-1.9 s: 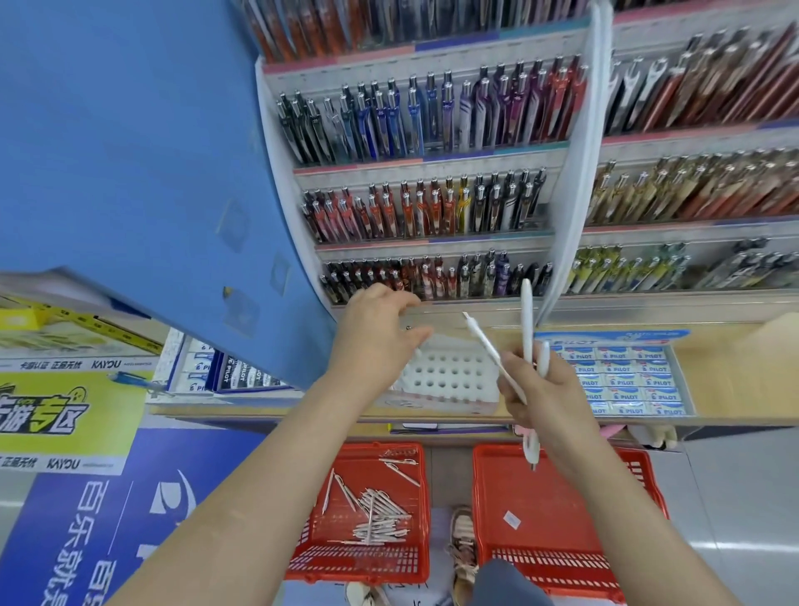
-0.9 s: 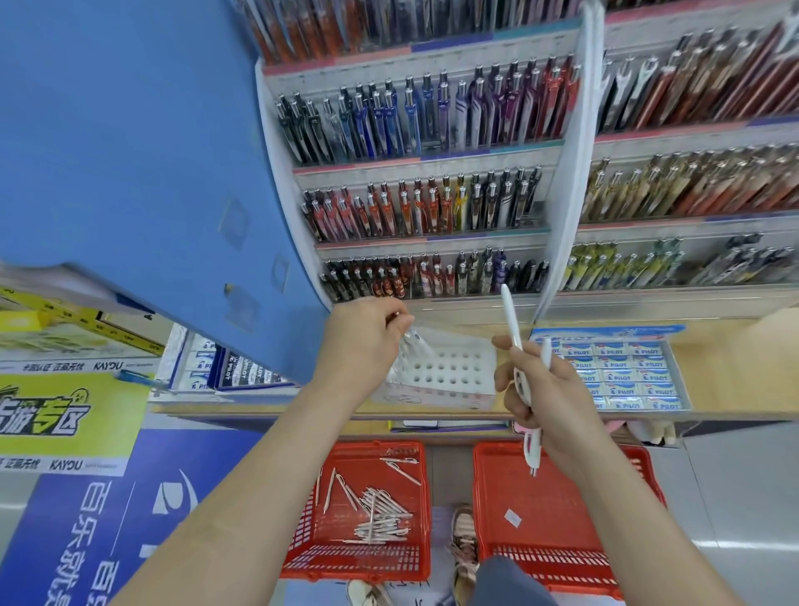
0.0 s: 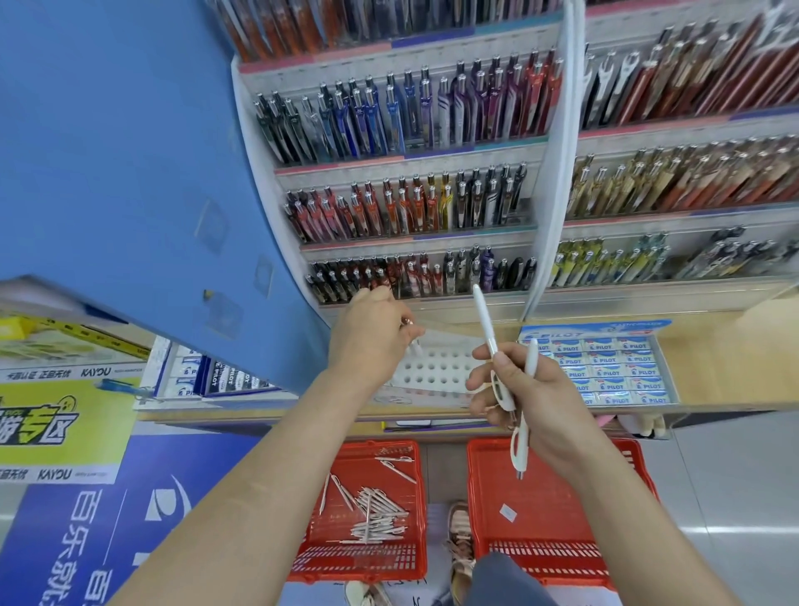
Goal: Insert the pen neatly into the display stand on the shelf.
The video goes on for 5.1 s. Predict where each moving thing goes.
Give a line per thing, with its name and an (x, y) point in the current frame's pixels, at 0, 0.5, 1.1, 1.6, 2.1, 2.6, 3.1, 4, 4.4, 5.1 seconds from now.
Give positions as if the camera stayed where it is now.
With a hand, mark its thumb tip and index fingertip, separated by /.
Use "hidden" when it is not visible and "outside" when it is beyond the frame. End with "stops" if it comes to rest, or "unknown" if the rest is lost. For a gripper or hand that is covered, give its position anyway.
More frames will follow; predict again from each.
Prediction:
white pen: (492, 346) (489, 321) (426, 317) (425, 333) (426, 338) (419, 330) hidden hidden hidden hidden
white pen: (524, 407) (500, 389) (532, 389) (502, 392) (500, 367) (486, 354) (452, 345) (439, 328) (440, 337) (436, 338)
left hand: (426, 318)/(412, 315) (437, 352)/(452, 349) (377, 302)/(386, 295) (415, 300)/(417, 307) (418, 306)/(417, 312) (431, 318)/(423, 305) (414, 338)/(415, 329) (449, 308)/(440, 306) (446, 313)/(438, 319) (436, 313)/(430, 319)
right hand: (493, 354)/(473, 358) (479, 324)/(456, 327) (512, 330)/(512, 334) (531, 330)/(504, 359) (531, 336)/(522, 344) (526, 344)/(519, 342) (500, 360)/(508, 347) (475, 378)/(482, 362) (476, 377)/(483, 360) (492, 360)/(493, 349)

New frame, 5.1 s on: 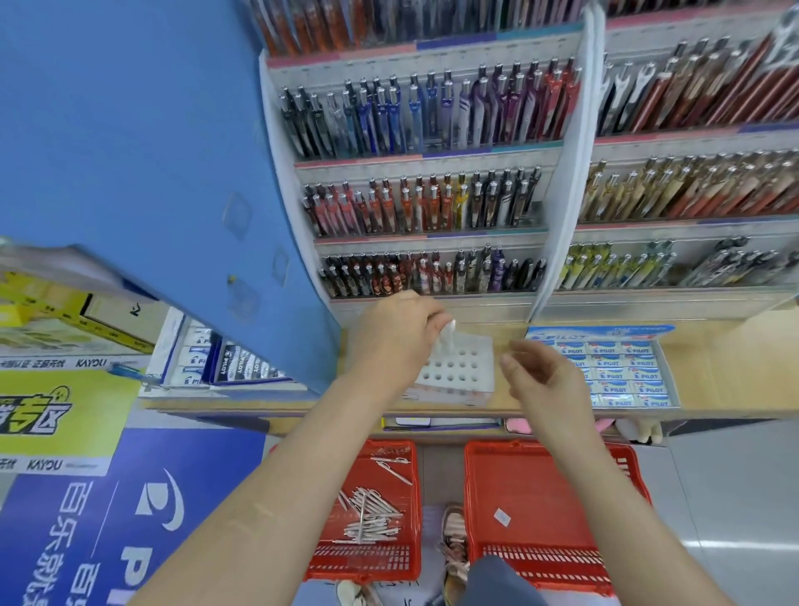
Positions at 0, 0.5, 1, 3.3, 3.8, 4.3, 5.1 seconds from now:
bunch of white pens: hidden hidden hidden (192, 531) (216, 484) (396, 406) (529, 363)
white pen: hidden hidden hidden (155, 534) (103, 492) (280, 427) (396, 342)
left hand: (448, 308)/(441, 315) (200, 475)/(222, 456) (224, 574)/(237, 562) (135, 502)/(152, 510) (64, 467)/(67, 488) (252, 405)/(251, 413) (367, 310)/(377, 310)
right hand: (501, 358)/(502, 347) (310, 443)/(292, 440) (313, 512)/(304, 512) (168, 580)/(169, 554) (189, 540)/(208, 534) (355, 438)/(366, 438) (507, 357)/(488, 358)

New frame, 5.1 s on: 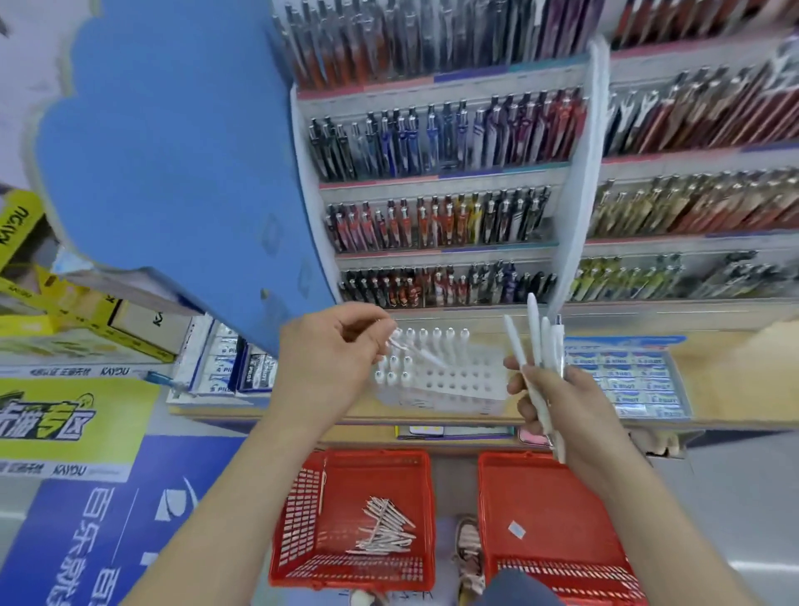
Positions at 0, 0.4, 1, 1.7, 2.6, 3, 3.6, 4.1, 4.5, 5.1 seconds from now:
bunch of white pens: (542, 372) (552, 378) (549, 375) (581, 344) (558, 381) (551, 383) (548, 375) (553, 383) (563, 391) (554, 390)
white pen: hidden hidden (523, 365) (487, 358) (440, 352) (436, 351) hidden hidden hidden hidden
white pen: hidden hidden hidden hidden (541, 356) (533, 359) (495, 355) (458, 333) (447, 349) (448, 349)
white pen: hidden hidden hidden hidden hidden hidden hidden hidden (555, 393) (535, 391)
left hand: (388, 322)/(398, 322) (424, 330)/(421, 335) (428, 334)/(422, 334) (448, 370)/(450, 356) (443, 336)/(435, 338) (446, 343)/(437, 342) (467, 359)/(478, 351) (429, 314)/(442, 311) (448, 333)/(450, 331) (461, 347)/(453, 340)
right hand: (520, 367)/(502, 368) (530, 365)/(514, 368) (523, 361)/(507, 357) (538, 331)/(540, 342) (533, 364)/(519, 352) (525, 363)/(513, 358) (528, 339)/(518, 345) (525, 366)/(522, 349) (542, 364)/(530, 350) (535, 356)/(518, 353)

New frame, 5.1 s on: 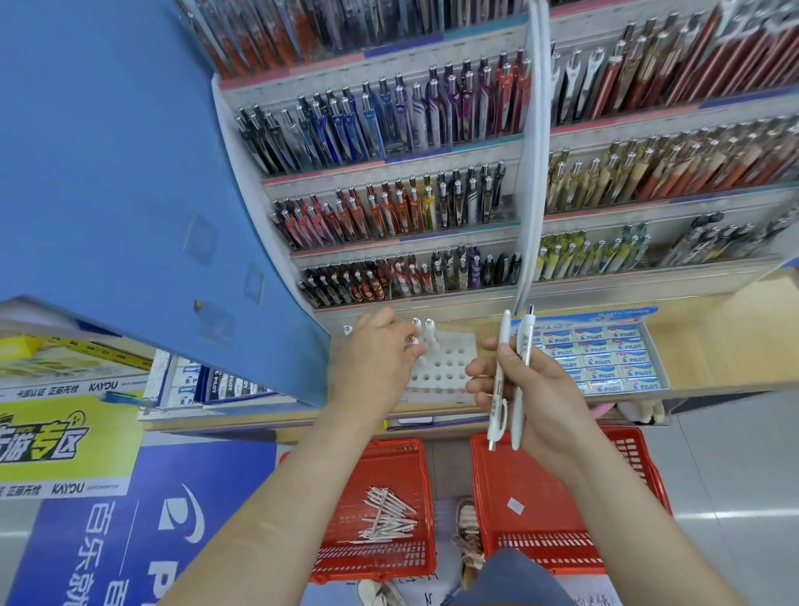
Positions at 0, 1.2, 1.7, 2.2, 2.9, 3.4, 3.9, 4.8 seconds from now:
white pen: (499, 380) (415, 340) (427, 339) (425, 333) hidden hidden hidden hidden
white pen: hidden (526, 382) (516, 369) (497, 353) (370, 362) (381, 368) (389, 367) hidden
left hand: (426, 339)/(418, 332) (409, 318)/(408, 321) (435, 328)/(430, 334) (440, 331)/(433, 325) (340, 344)/(351, 343) (378, 348)/(379, 349) (388, 344)/(389, 345) (147, 562)/(163, 550)
right hand: (498, 344)/(480, 342) (511, 359)/(500, 342) (509, 361)/(488, 353) (500, 364)/(488, 359) (460, 372)/(468, 348) (452, 380)/(467, 355) (456, 382)/(469, 366) (272, 516)/(260, 517)

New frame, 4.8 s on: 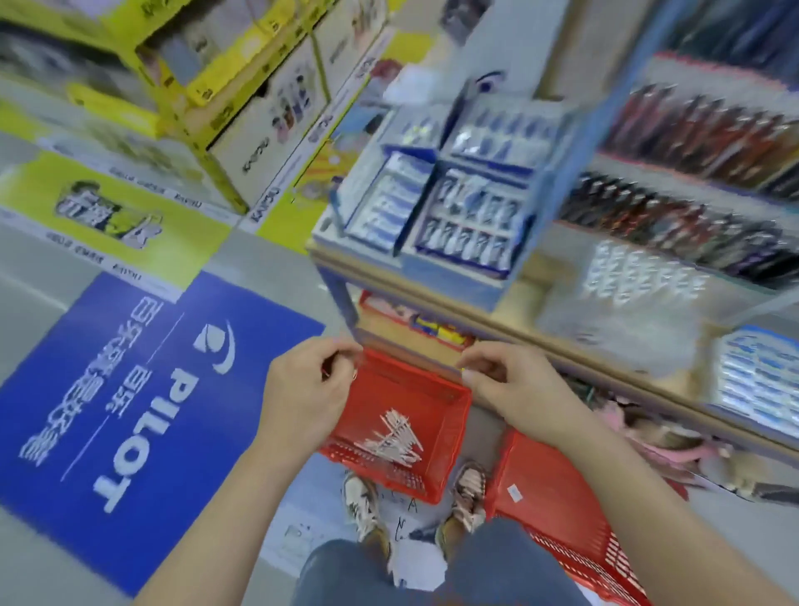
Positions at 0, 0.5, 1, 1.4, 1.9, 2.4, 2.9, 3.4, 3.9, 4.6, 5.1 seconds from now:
bunch of white pens: hidden hidden (400, 423) (406, 411) (392, 412) (388, 408) (372, 398) (379, 361) (681, 322) outside outside
white pen: (347, 388) (347, 388) (347, 388) (347, 388) (347, 388) (359, 396) (352, 403) (329, 374) (558, 326) (686, 281) (648, 300)
white pen: hidden hidden hidden hidden hidden hidden hidden hidden hidden outside (773, 312)
left hand: (343, 354)/(365, 352) (336, 432)/(341, 431) (393, 427)/(384, 423) (401, 417)/(397, 420) (385, 407)/(379, 413) (357, 395)/(352, 397) (352, 397)/(353, 403) (306, 359)/(303, 350) (515, 296)/(524, 283) (690, 269)/(686, 279) (668, 290)/(657, 288)
right hand: (461, 376)/(452, 371) (401, 430)/(399, 425) (403, 434)/(408, 429) (405, 419)/(406, 425) (387, 412)/(386, 417) (382, 413)/(381, 415) (364, 404)/(361, 406) (355, 380)/(368, 395) (629, 345)/(632, 379) (790, 365)/(787, 361) (768, 352)/(774, 355)

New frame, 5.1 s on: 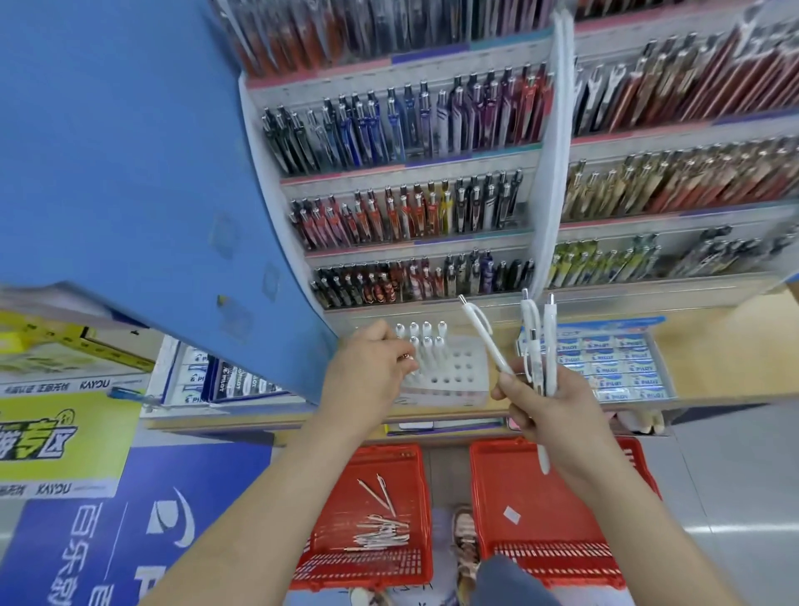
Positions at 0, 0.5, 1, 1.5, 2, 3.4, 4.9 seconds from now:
bunch of white pens: (539, 362) (528, 356) (537, 365) (540, 363) (521, 364) (539, 343) hidden
white pen: (488, 340) (463, 359) (415, 344) (425, 356) (425, 362) hidden hidden
white pen: hidden hidden hidden hidden (514, 349) (437, 355) hidden
white pen: hidden hidden hidden hidden hidden (531, 334) (491, 362)
white pen: hidden hidden hidden hidden hidden (552, 348) (538, 358)
left hand: (417, 350)/(416, 347) (429, 321)/(435, 332) (395, 329)/(406, 332) (428, 346)/(423, 347) (431, 347)/(427, 346) (436, 336)/(424, 346) (456, 333)/(457, 330)
right hand: (501, 375)/(502, 378) (481, 385)/(484, 374) (515, 362)/(506, 353) (524, 352)/(510, 360) (506, 367)/(486, 363) (532, 357)/(512, 348) (502, 392)/(496, 376)

